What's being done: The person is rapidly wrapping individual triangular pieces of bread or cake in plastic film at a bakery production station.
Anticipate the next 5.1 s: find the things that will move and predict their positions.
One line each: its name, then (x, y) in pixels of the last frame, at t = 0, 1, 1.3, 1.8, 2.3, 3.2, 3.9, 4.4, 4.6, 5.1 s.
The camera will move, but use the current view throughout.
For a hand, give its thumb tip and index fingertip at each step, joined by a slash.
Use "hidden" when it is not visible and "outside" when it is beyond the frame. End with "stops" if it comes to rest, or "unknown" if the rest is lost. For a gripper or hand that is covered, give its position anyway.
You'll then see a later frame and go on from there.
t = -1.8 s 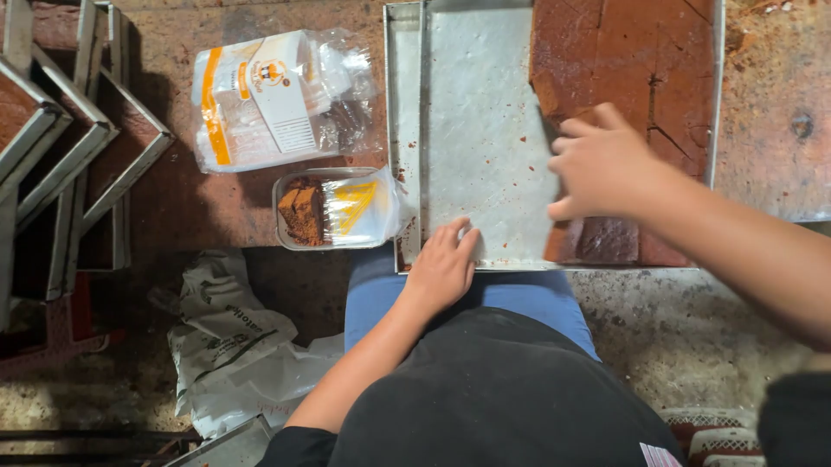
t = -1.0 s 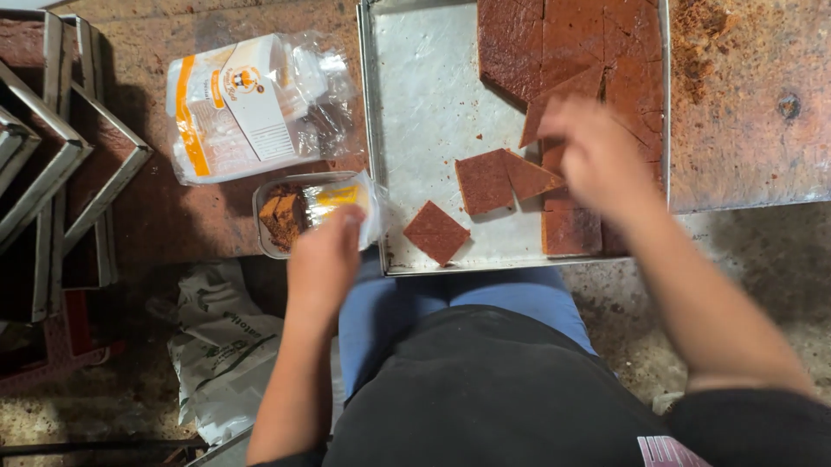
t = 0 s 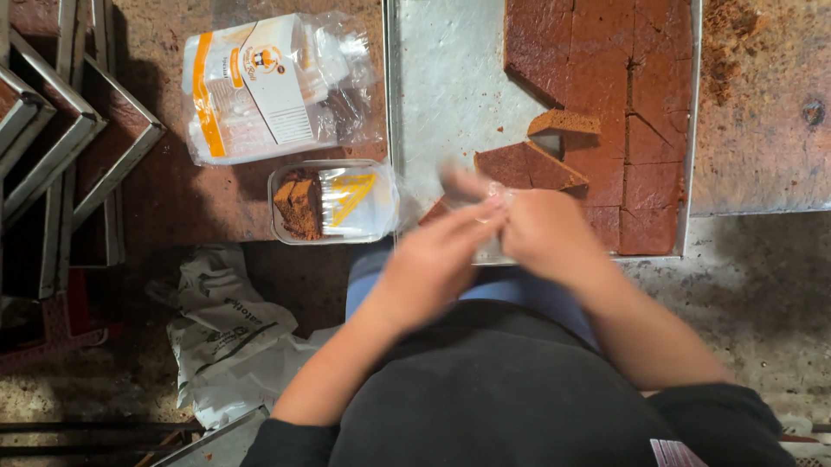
triangular brown cake slice: (562, 123) (489, 97) (460, 123) (499, 173) hidden hidden hidden hidden hidden hidden
triangular brown cake slice: (510, 161) (510, 161) (510, 161) (510, 161) (510, 161) (521, 165) (512, 141) hidden hidden hidden
triangular brown cake slice: (488, 171) (488, 171) (488, 171) (488, 171) (488, 171) (488, 171) (488, 171) (473, 174) (418, 205) hidden
clear plastic wrapper: hidden (381, 195) (382, 192) (501, 170) hidden hidden hidden hidden hidden hidden
clear plastic wrapper: hidden hidden hidden hidden hidden (383, 201) (518, 138) hidden hidden hidden
left hand: (475, 243)/(506, 217) (377, 229)/(390, 187) (383, 227)/(399, 186) (402, 200)/(396, 194) (396, 223)/(402, 210) (384, 227)/(390, 219) (392, 203)/(384, 181) (386, 221)/(398, 195) (403, 216)/(406, 167) (389, 228)/(386, 221)
right hand: (499, 225)/(497, 222) (512, 79)/(498, 67) (461, 131)/(454, 112) (545, 174)/(508, 166) (538, 182)/(542, 135) (539, 186)/(533, 161) (546, 163)/(502, 134) (497, 186)/(485, 160) (455, 231)/(420, 211) (511, 160)/(479, 137)

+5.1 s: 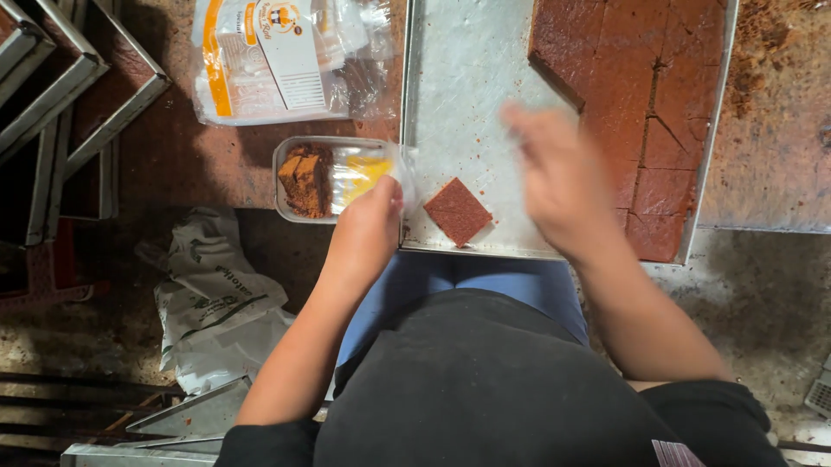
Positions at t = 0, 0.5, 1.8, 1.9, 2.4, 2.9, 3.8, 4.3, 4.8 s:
triangular brown cake slice: (458, 224) (458, 224) (441, 183) (476, 166) hidden hidden hidden hidden hidden
triangular brown cake slice: hidden hidden hidden hidden hidden hidden (538, 181) (534, 196) (500, 226)
triangular brown cake slice: hidden hidden hidden hidden outside (540, 5) (497, 164) stops
triangular brown cake slice: hidden hidden hidden hidden (558, 25) (538, 62) (491, 194) stops
clear plastic wrapper: hidden hidden (435, 179) (489, 173) hidden hidden hidden hidden hidden
clear plastic wrapper: hidden hidden hidden hidden hidden hidden (398, 183) (394, 183) (493, 231)
left hand: (398, 207)/(396, 199) (399, 204)/(421, 176) (446, 218)/(479, 185) (494, 259)/(534, 229) (471, 239)/(488, 230) (463, 240)/(477, 235) (410, 212)/(404, 197) (395, 205)/(405, 186) (453, 248)/(477, 229)
right hand: (534, 148)/(503, 121) (498, 215)/(464, 198) (479, 215)/(463, 199) (506, 192)/(506, 158) (546, 54)/outside (524, 29)/outside (539, 200)/(560, 183) (537, 206)/(535, 185) (525, 232)/(493, 210)

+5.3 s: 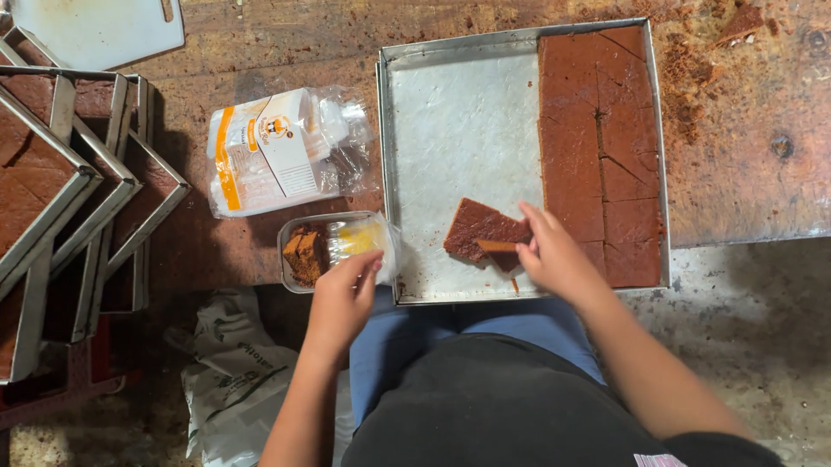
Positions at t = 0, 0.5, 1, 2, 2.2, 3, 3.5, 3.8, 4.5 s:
triangular brown cake slice: (501, 249) (468, 283) (471, 251) hidden hidden hidden hidden hidden hidden
triangular brown cake slice: (473, 215) (473, 215) (473, 215) (473, 215) (470, 211) (426, 233) (423, 241) (399, 252) hidden
triangular brown cake slice: (464, 243) (464, 243) (464, 243) (464, 243) (454, 248) (437, 260) stops
left hand: (381, 266)/(384, 258) (392, 277)/(408, 250) (409, 280)/(425, 245) (386, 269)/(374, 251) (395, 260)/(382, 261) (393, 263)/(401, 267) (378, 256)/(386, 244) (392, 267)/(399, 222) (398, 266)/(382, 262)
right hand: (520, 252)/(519, 205) (478, 305)/(477, 269) (472, 276)/(455, 204) (479, 221)/(451, 193) (470, 277)/(436, 232) (441, 249)/(448, 231) (439, 251)/(435, 241) (439, 271)/(406, 255) (450, 258)/(432, 223)

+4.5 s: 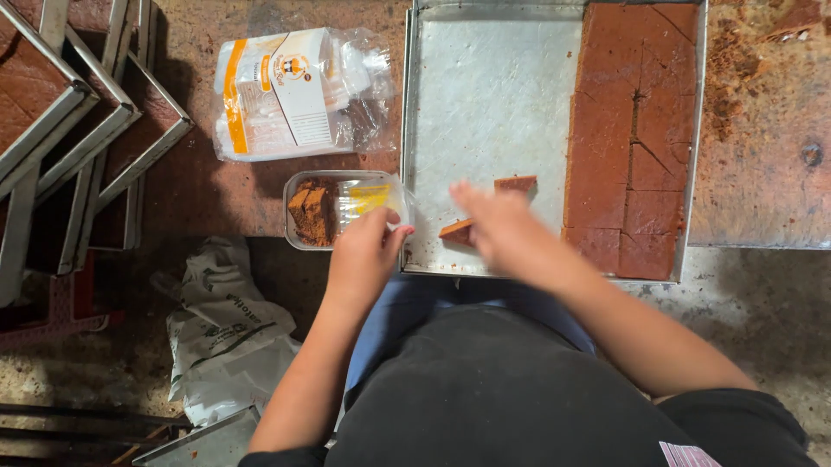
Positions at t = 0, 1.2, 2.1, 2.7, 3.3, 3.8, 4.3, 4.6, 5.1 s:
triangular brown cake slice: (515, 187) (507, 191) (596, 165) hidden hidden hidden hidden hidden hidden
triangular brown cake slice: hidden hidden hidden hidden (432, 207) (429, 181) (432, 190) (415, 214) hidden
triangular brown cake slice: hidden hidden hidden hidden (462, 241) (427, 252) stops
clear plastic wrapper: hidden (401, 208) (579, 174) hidden hidden hidden hidden hidden hidden
left hand: (412, 230)/(396, 224) (408, 224)/(399, 223) (468, 264)/(491, 245) (457, 263)/(477, 234) (406, 232)/(394, 218) (387, 232)/(389, 223) (382, 228)/(391, 203) (396, 237)/(408, 199) (391, 238)/(396, 227)
right hand: (467, 228)/(453, 189) (527, 226)/(495, 207) (605, 207)/(587, 176) (640, 287)/(640, 254) (464, 268)/(470, 209) (484, 200)/(482, 181) (428, 217)/(419, 166) (434, 224)/(408, 208) (465, 180)/(486, 116)

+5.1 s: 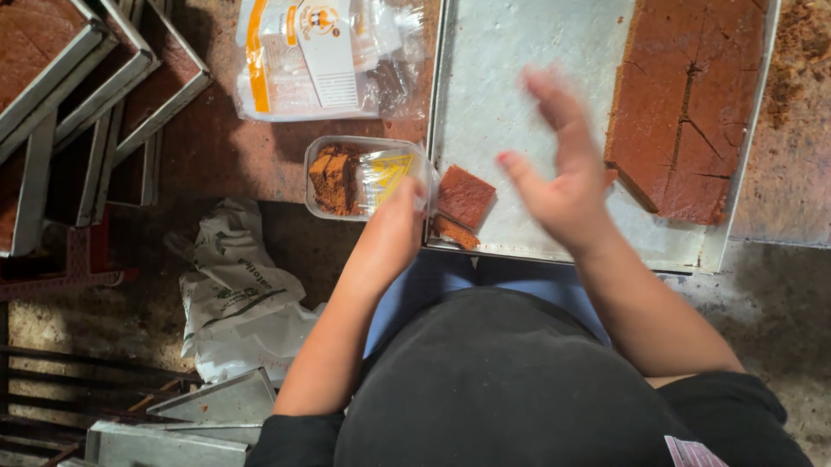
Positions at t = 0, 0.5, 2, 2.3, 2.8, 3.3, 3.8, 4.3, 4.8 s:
triangular brown cake slice: (454, 232) (495, 173) hidden hidden hidden hidden hidden hidden hidden
triangular brown cake slice: (473, 192) (473, 192) (513, 184) (480, 210) hidden hidden hidden hidden hidden
triangular brown cake slice: (453, 201) (453, 201) (453, 201) (453, 201) (471, 138) (472, 214) hidden hidden hidden
triangular brown cake slice: (609, 175) (609, 175) (609, 175) (609, 175) (609, 175) (609, 175) (588, 190) (525, 192) (508, 194)
clear plastic wrapper: hidden hidden hidden hidden hidden hidden (418, 182) (428, 190) (484, 190)
left hand: (414, 213)/(420, 202) (412, 193)/(396, 196) (413, 201)/(413, 186) (456, 210)/(478, 170) (432, 208)/(417, 207) (449, 211)/(467, 168) (431, 207)/(419, 206) (409, 202)/(424, 173) (490, 223)/(513, 197)
right hand: (503, 154)/(536, 83) (493, 194)/(491, 161) (513, 198)/(535, 162) (478, 221)/(470, 189) (475, 131)/(498, 110) (478, 225)/(467, 193) (588, 216)/(548, 206) (542, 208)/(536, 201) (498, 239)/(498, 227)

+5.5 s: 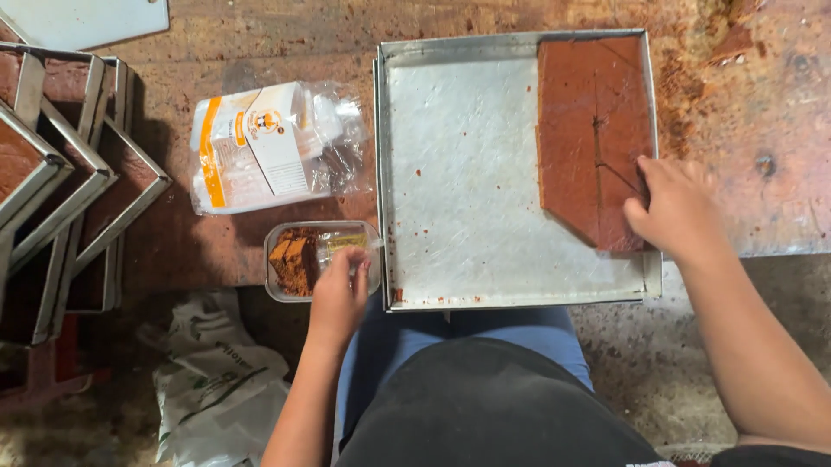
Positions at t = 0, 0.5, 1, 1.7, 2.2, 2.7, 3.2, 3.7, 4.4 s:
triangular brown cake slice: hidden (521, 208) (474, 218) (461, 192) (433, 237) (442, 247) (439, 234) hidden hidden
triangular brown cake slice: hidden hidden hidden (534, 253) (534, 253) (534, 253) (534, 253) (454, 237) (447, 217)
triangular brown cake slice: hidden (516, 241) (444, 239) (429, 275) stops
triangular brown cake slice: (621, 231) (563, 274) (556, 281) stops
clear plastic wrapper: hidden hidden hidden (348, 249) (353, 258) (350, 255) (441, 248) hidden hidden
left hand: (363, 268)/(360, 258) (392, 255)/(374, 253) (378, 261)/(366, 266) (348, 257)/(340, 251) (355, 273)/(367, 251) (356, 282)/(361, 275) (450, 324)/(471, 300) (365, 266)/(373, 263) (392, 262)/(389, 258)
right hand: (636, 199)/(643, 160) (529, 215)/(560, 212) (439, 250)/(466, 216) (465, 207)/(473, 187) (445, 256)/(437, 239) (458, 258)/(444, 248) (461, 259)/(443, 221) (479, 255)/(444, 214) (468, 238)/(454, 213)

